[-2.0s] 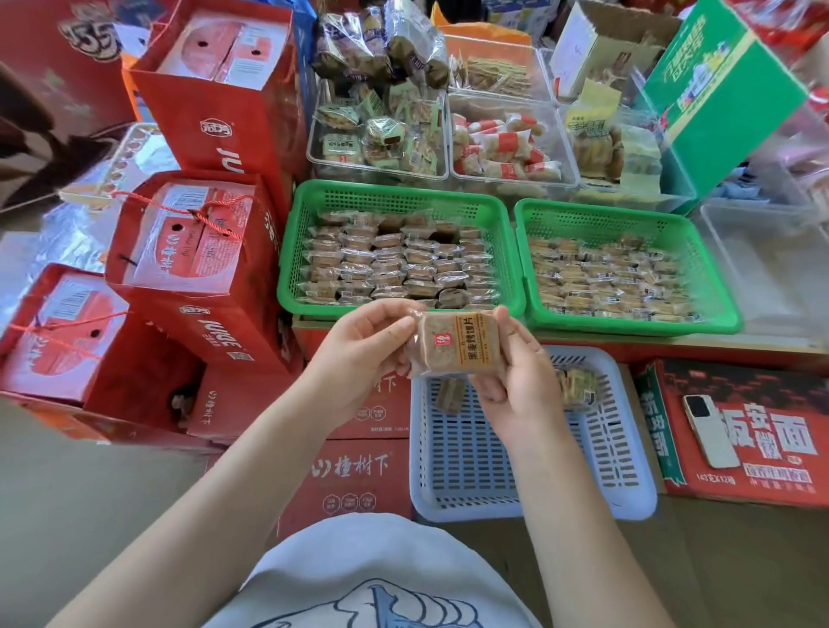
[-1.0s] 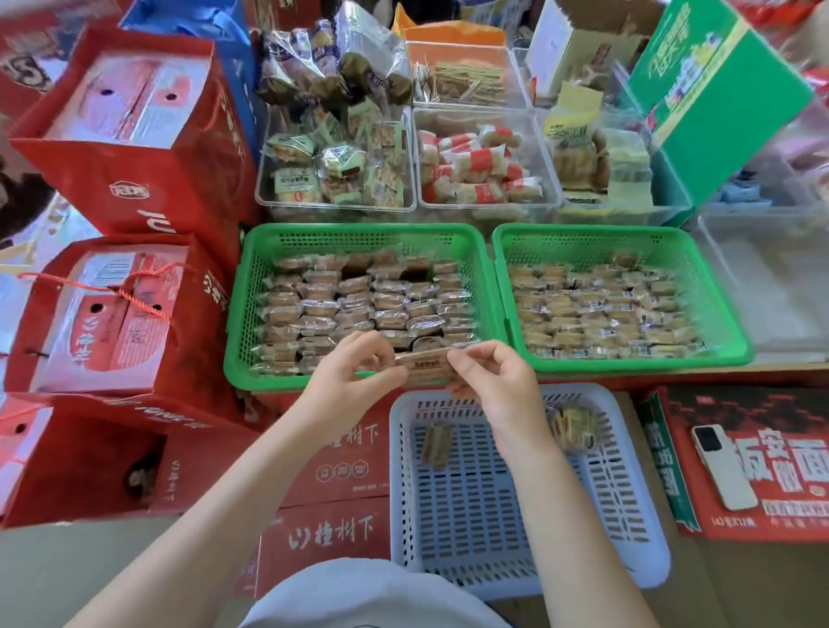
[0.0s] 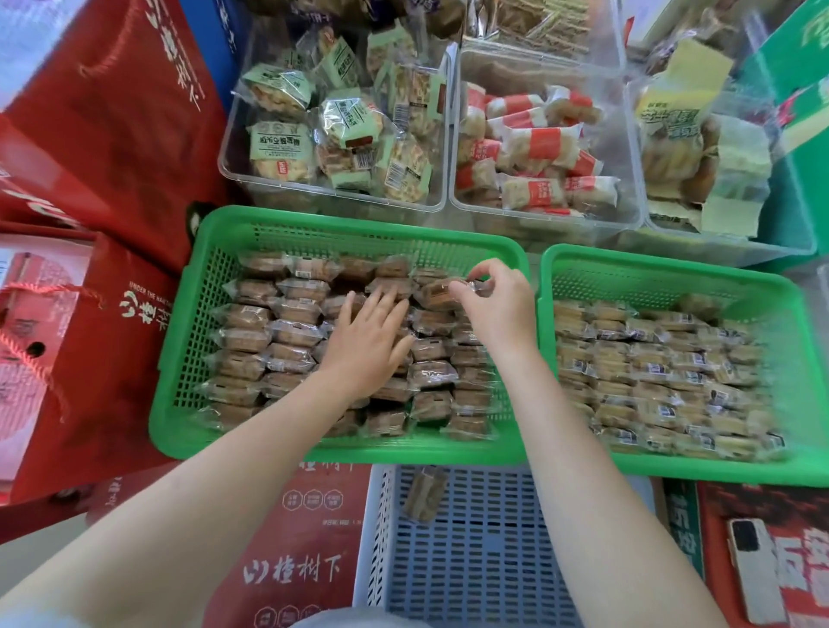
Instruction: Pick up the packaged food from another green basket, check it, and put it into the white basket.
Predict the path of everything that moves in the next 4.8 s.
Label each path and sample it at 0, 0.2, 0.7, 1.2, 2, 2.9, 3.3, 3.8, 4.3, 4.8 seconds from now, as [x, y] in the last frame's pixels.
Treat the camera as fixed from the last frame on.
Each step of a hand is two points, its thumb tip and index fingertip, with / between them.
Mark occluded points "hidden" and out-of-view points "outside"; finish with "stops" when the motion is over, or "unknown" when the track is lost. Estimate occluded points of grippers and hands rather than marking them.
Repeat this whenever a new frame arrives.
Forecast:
brown wrapped cracker packet: [443, 293] [426, 299] [428, 305] stops
brown wrapped cracker packet: [429, 276] [429, 276] [429, 276] [432, 280] [475, 256] [414, 545] [403, 577] [449, 557] [417, 503] [419, 393]
left hand: [414, 331]/[404, 293] [411, 334]/[400, 295] [420, 320]/[422, 284] [430, 328]/[433, 300] [435, 321]/[435, 292] [368, 527]/[377, 501] [330, 555]/[340, 562] [379, 552]/[377, 531] [370, 509]/[363, 520] [364, 381]/[379, 371]
right hand: [454, 279]/[470, 276] [419, 291]/[443, 286] [437, 296]/[438, 296] [446, 288]/[445, 266] [495, 272]/[496, 265] [478, 531]/[471, 559] [471, 562]/[460, 558] [501, 538]/[483, 554] [477, 498]/[462, 491] [445, 405]/[461, 404]

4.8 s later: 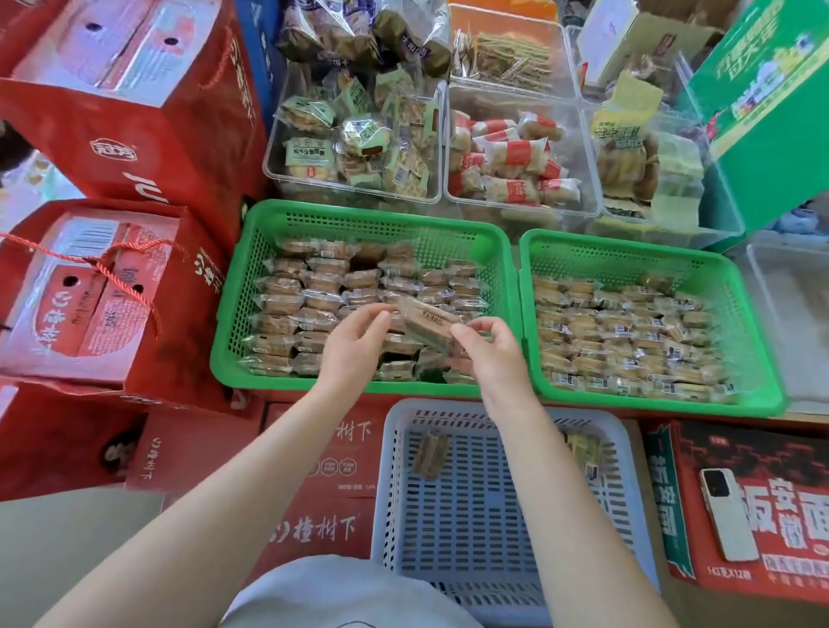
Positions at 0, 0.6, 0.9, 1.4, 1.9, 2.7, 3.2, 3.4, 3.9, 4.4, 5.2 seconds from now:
brown wrapped cracker packet: [426, 324] [431, 252] [433, 245] [427, 251] [429, 258] [428, 262] stops
brown wrapped cracker packet: [395, 370] [395, 370] [395, 370] [395, 370] [395, 370] [395, 370] [395, 370] [395, 370] [395, 370] [392, 366] [386, 414]
left hand: [384, 312]/[395, 309] [395, 350]/[385, 314] [397, 349]/[387, 313] [395, 349]/[387, 317] [395, 350]/[387, 319] [395, 351]/[386, 320] [386, 351]/[382, 313] [366, 366]/[362, 356] [369, 382]/[360, 358] [368, 382]/[359, 358] [402, 389]/[405, 370]
right hand: [447, 325]/[459, 330] [430, 242]/[439, 243] [427, 230]/[435, 236] [428, 233]/[437, 238] [427, 263]/[428, 240] [446, 263]/[434, 247] [418, 319]/[406, 318] [411, 366]/[402, 355] [389, 366]/[392, 348] [419, 353]/[411, 352] [411, 378]/[408, 385]

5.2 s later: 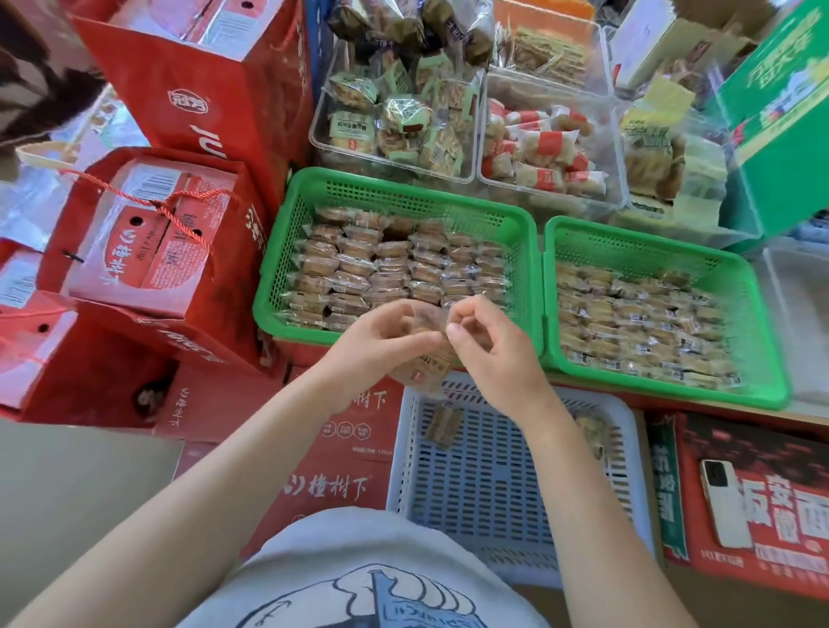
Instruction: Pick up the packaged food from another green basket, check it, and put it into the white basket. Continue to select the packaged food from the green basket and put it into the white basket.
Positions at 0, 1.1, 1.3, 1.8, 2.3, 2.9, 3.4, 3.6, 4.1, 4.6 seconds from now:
brown wrapped cracker packet: [425, 356] [423, 397] [415, 419] [437, 434] [443, 433] [437, 429] stops
brown wrapped cracker packet: [425, 311] [425, 311] [425, 311] [425, 311] [425, 311] [425, 311] [425, 311] [421, 305] [438, 293] [429, 329]
left hand: [443, 332]/[445, 318] [390, 424]/[390, 412] [380, 433]/[382, 415] [354, 406]/[369, 380] [389, 404]/[403, 350] [407, 323]/[400, 294] [404, 324]/[400, 300] [403, 324]/[400, 300] [403, 324]/[400, 299] [404, 309]/[413, 307]
right hand: [450, 325]/[447, 330] [461, 394]/[461, 389] [448, 417]/[461, 394] [437, 435]/[432, 440] [445, 444]/[455, 444] [453, 334]/[453, 342] [433, 314]/[432, 300] [432, 315]/[433, 300] [446, 282]/[459, 287] [457, 312]/[450, 333]

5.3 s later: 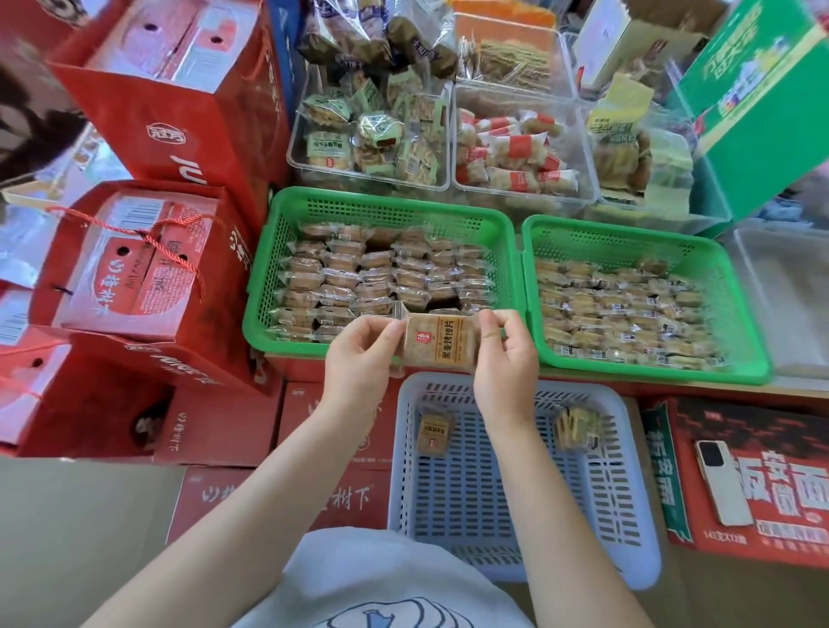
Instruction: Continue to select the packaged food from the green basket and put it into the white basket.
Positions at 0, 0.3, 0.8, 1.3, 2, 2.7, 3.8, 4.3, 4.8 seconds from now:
brown wrapped cracker packet: [439, 341] [451, 335] [439, 332] [433, 285] [405, 312] [411, 319] stops
brown wrapped cracker packet: [411, 295] [411, 295] [411, 295] [411, 295] [411, 295] [411, 295] [409, 286] [450, 294] [420, 340]
left hand: [397, 324]/[403, 336] [416, 327]/[421, 329] [415, 331]/[416, 310] [393, 337]/[391, 320] [402, 330]/[402, 303] [402, 331]/[403, 311] [401, 332]/[402, 312] [381, 280]/[397, 283] [382, 328]/[390, 334]
right hand: [486, 310]/[472, 333] [487, 314]/[474, 330] [480, 298]/[469, 320] [444, 298]/[453, 285] [419, 326]/[413, 308] [417, 295]/[415, 288] [417, 271]/[414, 274] [488, 281]/[477, 282] [456, 307]/[454, 335]

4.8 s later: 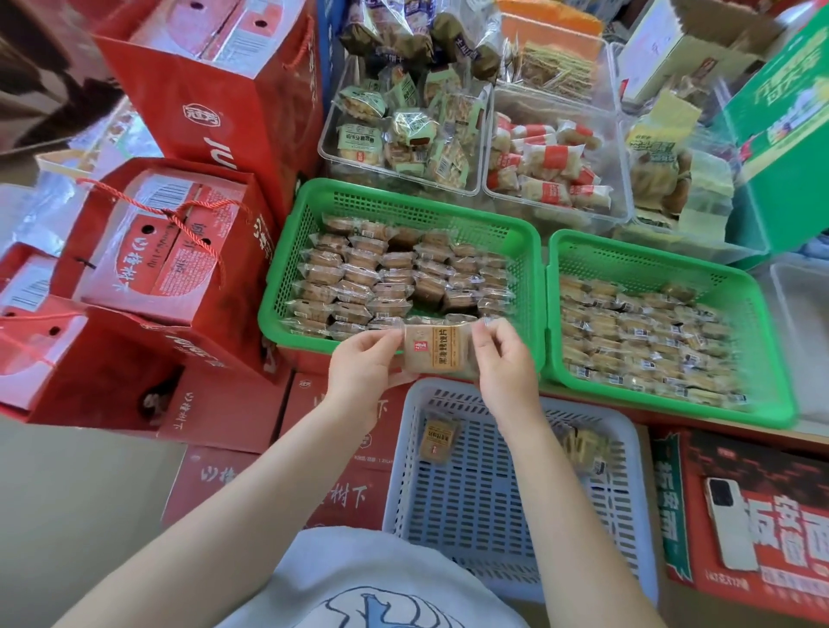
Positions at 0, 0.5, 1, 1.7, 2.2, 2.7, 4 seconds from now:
brown wrapped cracker packet: [437, 350] [441, 354] [434, 345] [462, 318] [433, 307] [429, 317] [429, 317]
brown wrapped cracker packet: [429, 287] [429, 287] [429, 287] [429, 287] [429, 287] [429, 287] [460, 261]
left hand: [399, 333]/[406, 340] [396, 325]/[395, 337] [403, 330]/[416, 335] [416, 338]/[423, 296] [406, 322]/[406, 293] [416, 322]/[418, 289] [413, 307]/[410, 276]
right hand: [478, 321]/[472, 349] [482, 332]/[473, 362] [482, 324]/[472, 341] [475, 307]/[473, 301] [444, 306]/[443, 288] [440, 307]/[434, 306] [493, 252]/[492, 253]

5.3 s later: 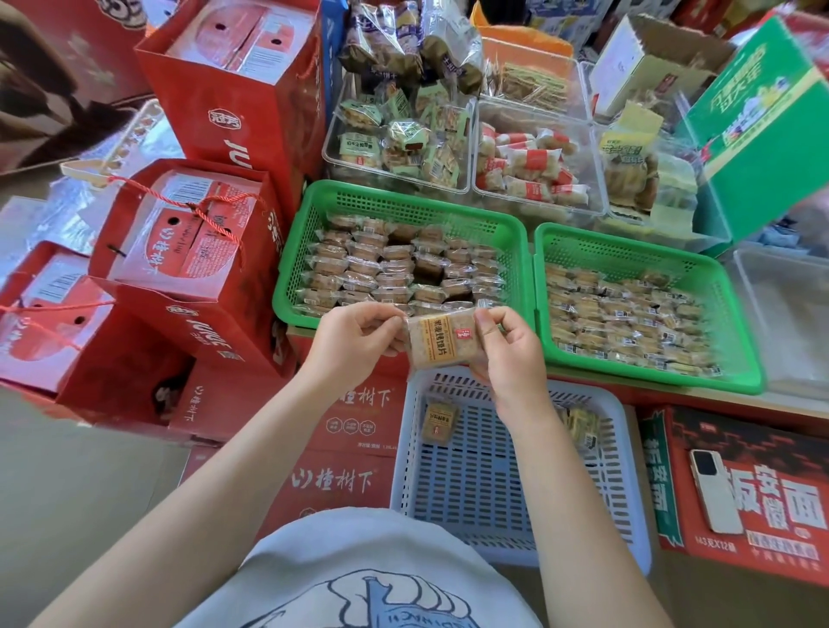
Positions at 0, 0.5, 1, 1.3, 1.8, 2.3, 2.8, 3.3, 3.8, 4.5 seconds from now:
brown wrapped cracker packet: [446, 338] [441, 347] [442, 334] [437, 332] [454, 290] [443, 270] [435, 258] [423, 271] stops
brown wrapped cracker packet: [429, 262] [429, 262] [429, 262] [429, 262] [429, 262] [429, 262] [429, 262] [429, 262] [427, 261] [446, 225]
left hand: [392, 322]/[402, 320] [394, 336]/[398, 324] [404, 323]/[408, 317] [401, 324]/[401, 312] [426, 306]/[427, 284] [407, 282]/[415, 258] [412, 301]/[411, 274] stops
right hand: [477, 309]/[468, 327] [468, 316]/[470, 335] [475, 312]/[464, 328] [480, 294]/[463, 321] [488, 275]/[473, 284] [452, 270]/[452, 270] [448, 273]/[448, 255] [441, 281]/[436, 278] [439, 259]/[440, 259] [473, 209]/[470, 214]

